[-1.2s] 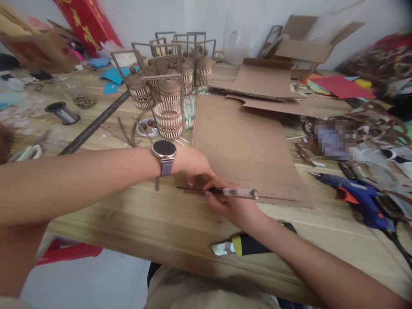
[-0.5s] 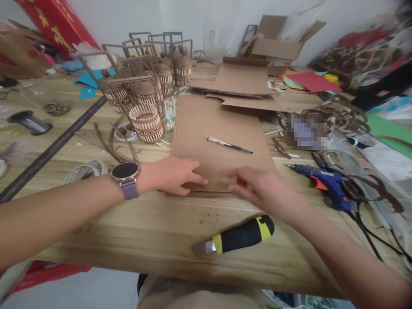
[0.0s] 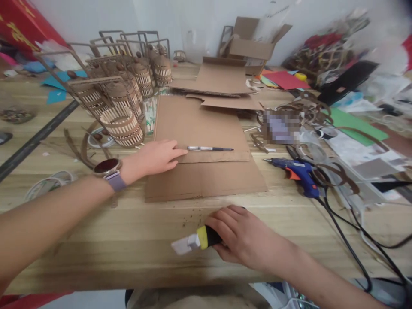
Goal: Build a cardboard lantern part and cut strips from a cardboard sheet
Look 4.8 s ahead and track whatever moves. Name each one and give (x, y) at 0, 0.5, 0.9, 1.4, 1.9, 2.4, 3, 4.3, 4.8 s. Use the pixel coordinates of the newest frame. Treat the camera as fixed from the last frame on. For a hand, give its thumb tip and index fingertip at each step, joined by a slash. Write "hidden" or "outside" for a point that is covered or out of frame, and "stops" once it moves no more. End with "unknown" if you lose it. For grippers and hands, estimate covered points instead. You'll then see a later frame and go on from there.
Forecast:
yellow and black utility knife: (211, 234) (239, 199) (243, 207) (241, 204) (262, 188) (267, 187) (257, 201) (220, 195) (218, 195)
left hand: (175, 159)/(184, 153) (190, 195)/(196, 185) (179, 191)/(194, 185) (173, 187)/(183, 182) (199, 171)/(204, 160) (204, 172)/(206, 157) stops
right hand: (214, 238)/(206, 224) (233, 187)/(229, 178) (241, 203)/(228, 180) (242, 201)/(228, 176) (254, 161)/(245, 158) (258, 162)/(251, 160) (240, 177)/(235, 178) (217, 192)/(217, 191) (219, 191)/(217, 191)

